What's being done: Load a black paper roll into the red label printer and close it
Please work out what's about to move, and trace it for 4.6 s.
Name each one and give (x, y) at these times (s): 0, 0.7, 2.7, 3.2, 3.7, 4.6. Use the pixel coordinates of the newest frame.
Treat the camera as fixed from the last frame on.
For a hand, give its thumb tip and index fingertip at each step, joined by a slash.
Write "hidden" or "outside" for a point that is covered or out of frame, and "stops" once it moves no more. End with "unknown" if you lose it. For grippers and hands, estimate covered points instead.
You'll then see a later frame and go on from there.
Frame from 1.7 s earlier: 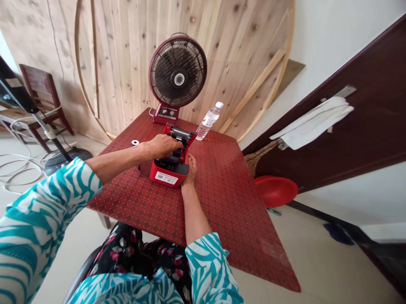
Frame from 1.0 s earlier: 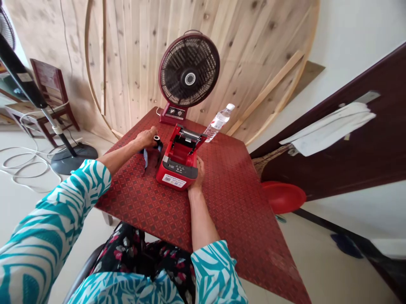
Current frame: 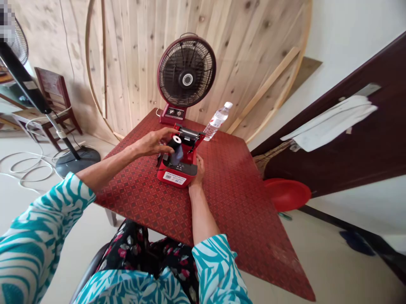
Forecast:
left hand: (171, 151)/(175, 137) (176, 157)/(177, 160) (173, 163)/(174, 160) (172, 158)/(174, 152) (168, 155)/(175, 153) (169, 159)/(173, 148)
right hand: (195, 158)/(193, 155) (195, 157)/(192, 153) (212, 135)/(206, 131) (209, 154)/(205, 147) unknown

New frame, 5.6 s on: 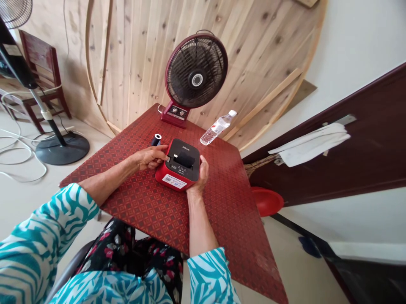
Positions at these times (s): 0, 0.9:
left hand: (168, 160)/(173, 149) (166, 149)/(171, 145)

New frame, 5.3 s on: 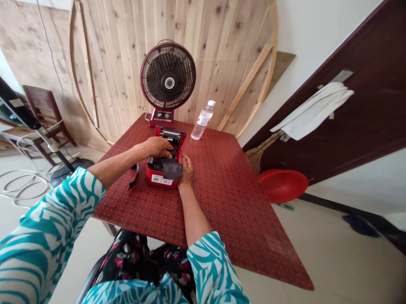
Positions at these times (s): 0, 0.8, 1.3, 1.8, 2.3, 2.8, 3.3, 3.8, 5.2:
left hand: (169, 157)/(172, 154) (159, 142)/(161, 144) (158, 134)/(159, 127) (154, 157)/(158, 156) (154, 159)/(159, 160) (143, 157)/(147, 152) (151, 159)/(152, 152) (153, 161)/(154, 158) (153, 163)/(154, 158)

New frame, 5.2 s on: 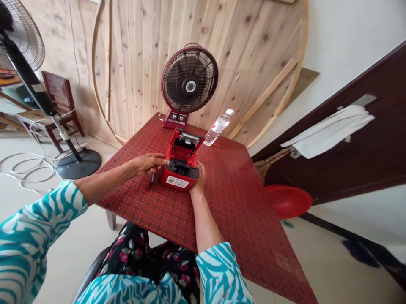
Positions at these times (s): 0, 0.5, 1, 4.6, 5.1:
black paper roll: hidden hidden hidden (154, 158) (153, 149)
black paper roll: (180, 161) (180, 161) (180, 159) (157, 146) (157, 146)
left hand: (168, 163)/(169, 157) (168, 159)/(169, 154) (179, 160)/(185, 162) (154, 165)/(153, 159) (151, 156)/(155, 151)

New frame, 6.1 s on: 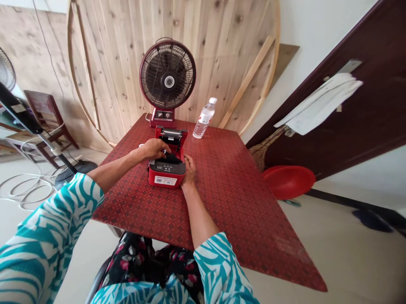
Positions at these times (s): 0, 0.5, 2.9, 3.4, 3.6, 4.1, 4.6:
left hand: (163, 155)/(170, 154) (162, 154)/(167, 153) (165, 170)/(167, 168) (162, 177)/(166, 170) (161, 179)/(165, 170) (160, 177)/(160, 166) (159, 175)/(156, 155)
right hand: (185, 158)/(181, 155) (184, 158)/(181, 155) (183, 158)/(180, 155) (184, 143)/(179, 142) unknown

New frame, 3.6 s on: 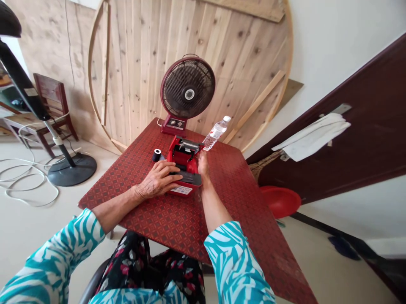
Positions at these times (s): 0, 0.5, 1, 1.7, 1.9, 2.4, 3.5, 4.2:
red label printer: (183, 171) (184, 172) (182, 173) (180, 169) (180, 168) (180, 168) (180, 167) (175, 164)
black paper roll: (182, 166) (182, 166) (182, 166) (182, 166) (182, 166) (182, 166) (182, 166) (183, 158)
left hand: (178, 186)/(182, 178) (177, 185)/(178, 173) (176, 182)/(174, 162) (171, 177)/(169, 156) (170, 173)/(168, 157) (170, 161)/(168, 154) (168, 162)/(166, 155) (180, 160)/(180, 160)

